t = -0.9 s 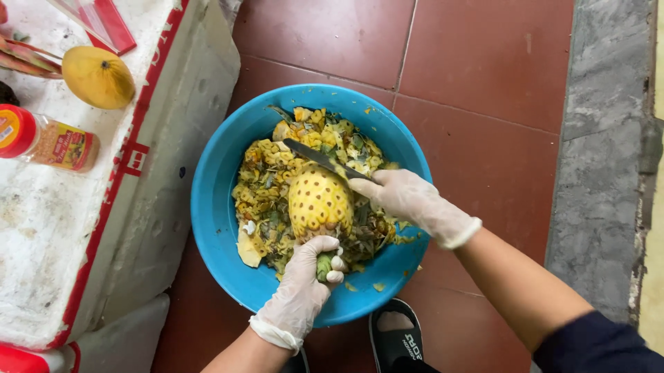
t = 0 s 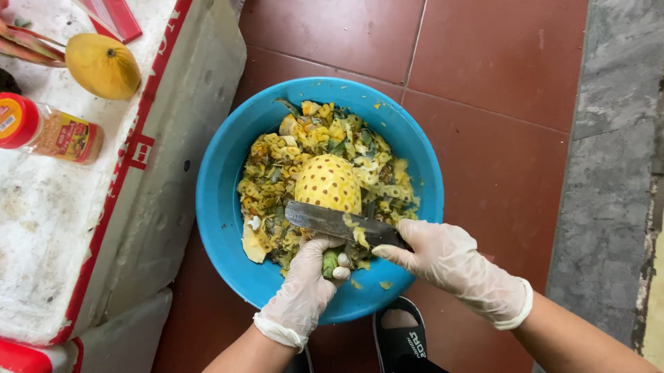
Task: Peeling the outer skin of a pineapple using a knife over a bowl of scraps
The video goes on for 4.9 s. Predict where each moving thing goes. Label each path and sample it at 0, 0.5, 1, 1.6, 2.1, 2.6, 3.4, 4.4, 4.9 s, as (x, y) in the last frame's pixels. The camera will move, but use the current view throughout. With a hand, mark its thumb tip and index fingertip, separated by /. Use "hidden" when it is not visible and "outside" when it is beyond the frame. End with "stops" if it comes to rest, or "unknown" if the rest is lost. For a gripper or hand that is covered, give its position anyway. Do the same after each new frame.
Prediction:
peeled yellow pineapple: (328, 191) (328, 197) (327, 202) (325, 194) (323, 201) (321, 208) (322, 204) (322, 198) (322, 207)
dark-bladed knife: (348, 226) (338, 203) (341, 179) (321, 195) (334, 183) (325, 177) (368, 158) (340, 205) (325, 167)
left hand: (344, 240)/(336, 234) (344, 241)/(334, 239) (339, 242)/(332, 242) (338, 242)/(327, 243) (334, 251)/(328, 251) (331, 255)/(328, 256) (335, 257)/(305, 228) (341, 244)/(330, 242) (339, 252)/(326, 242)
right hand: (376, 250)/(409, 245) (367, 227)/(398, 230) (365, 205)/(387, 216) (348, 222)/(380, 223) (357, 206)/(384, 218) (347, 195)/(369, 203) (375, 167)/(386, 214) (362, 226)/(392, 233) (343, 186)/(370, 199)

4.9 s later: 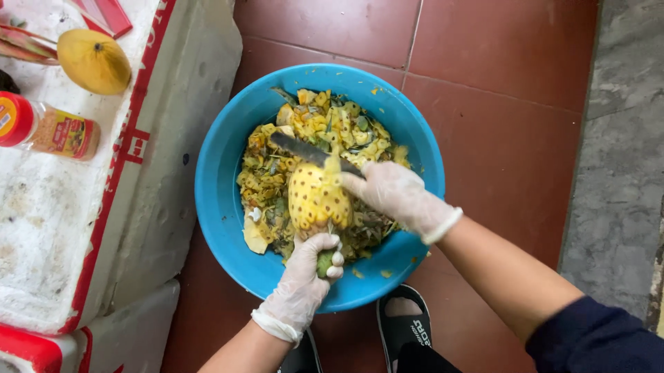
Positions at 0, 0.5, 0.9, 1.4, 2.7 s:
dark-bladed knife: (320, 156) (334, 225) (363, 166) (335, 218) (341, 192)
left hand: (338, 242)/(324, 232) (334, 246)/(311, 237) (332, 242)/(321, 237) (321, 230)/(321, 231) (331, 239)/(330, 239)
right hand: (338, 175)/(368, 188) (368, 243)/(396, 232) (375, 175)/(395, 210) (372, 245)/(397, 236) (364, 216)/(397, 223)

